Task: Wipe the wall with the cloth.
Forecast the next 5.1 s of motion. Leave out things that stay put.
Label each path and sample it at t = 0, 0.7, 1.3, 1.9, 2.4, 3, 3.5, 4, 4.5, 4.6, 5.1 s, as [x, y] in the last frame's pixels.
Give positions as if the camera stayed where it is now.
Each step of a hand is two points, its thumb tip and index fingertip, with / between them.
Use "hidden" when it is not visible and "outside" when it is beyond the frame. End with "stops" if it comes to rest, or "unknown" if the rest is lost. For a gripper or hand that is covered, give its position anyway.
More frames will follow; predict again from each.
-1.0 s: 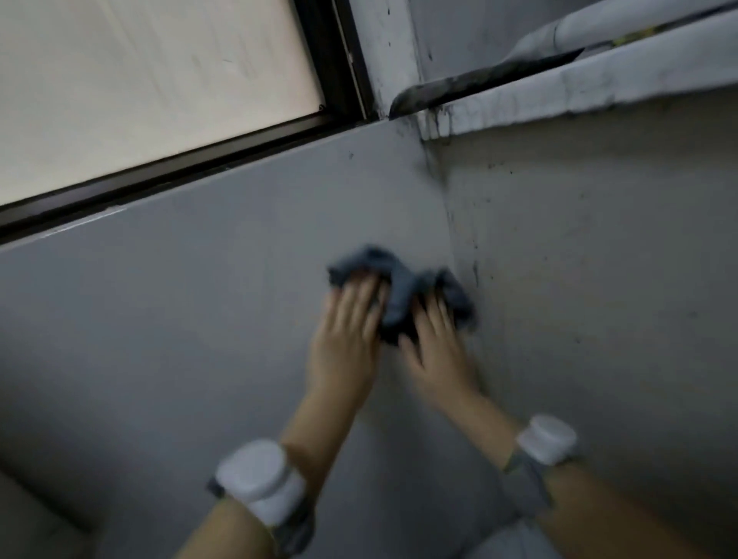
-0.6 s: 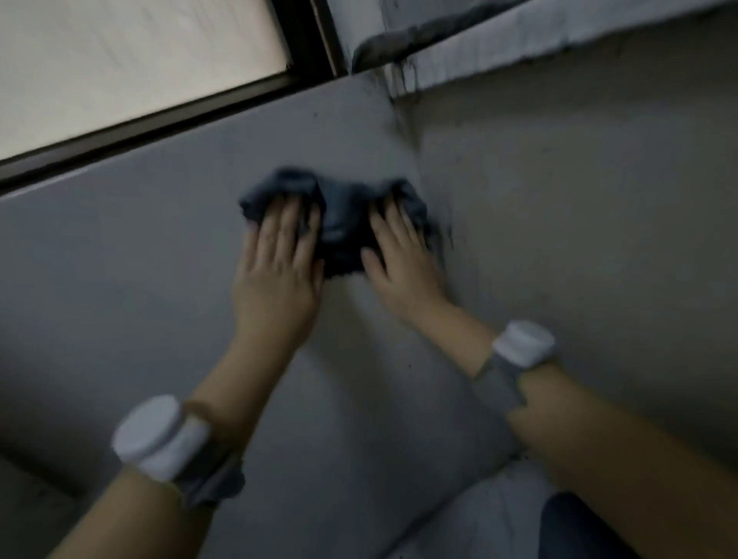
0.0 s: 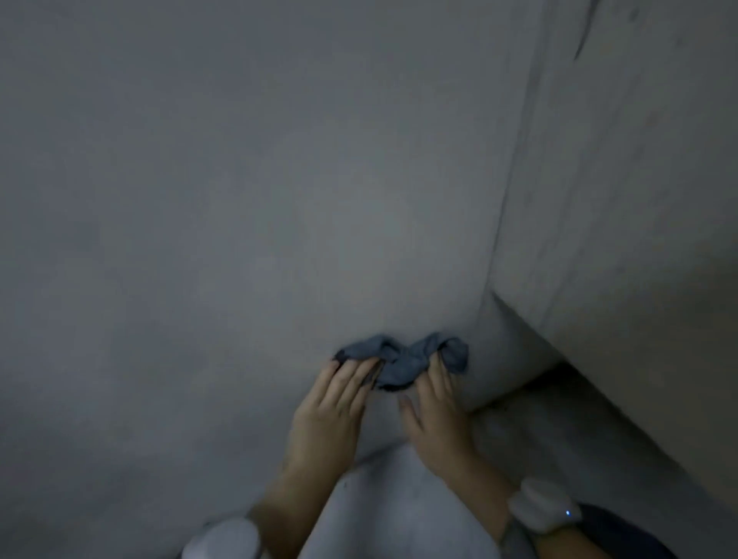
blue-gray cloth: [404, 360] [152, 177] [217, 446] outside [324, 418] [373, 362] outside outside outside outside hidden
left hand: [363, 402]/[361, 363] [121, 275]/[36, 200] [187, 497]/[162, 456] outside [278, 459]/[270, 427] [331, 410]/[321, 370] outside outside outside unknown
right hand: [396, 385]/[405, 342] [224, 211]/[229, 136] [247, 469]/[255, 415] outside [343, 453]/[352, 411] [378, 371]/[407, 332] outside outside outside outside unknown

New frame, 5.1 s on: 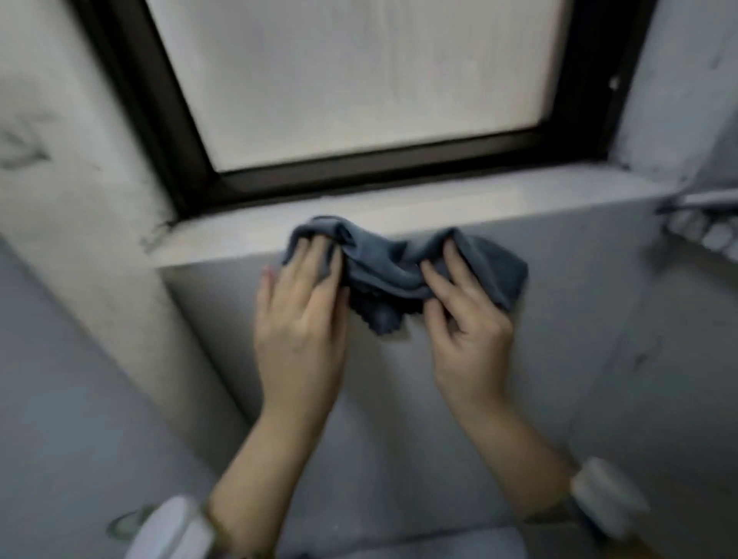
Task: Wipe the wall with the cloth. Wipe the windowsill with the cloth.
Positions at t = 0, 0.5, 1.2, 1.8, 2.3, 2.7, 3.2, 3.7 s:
blue-gray cloth: [398, 269] outside hidden hidden hidden hidden hidden hidden
left hand: [337, 282]/[331, 247] outside unknown
right hand: [435, 286]/[426, 255] outside unknown

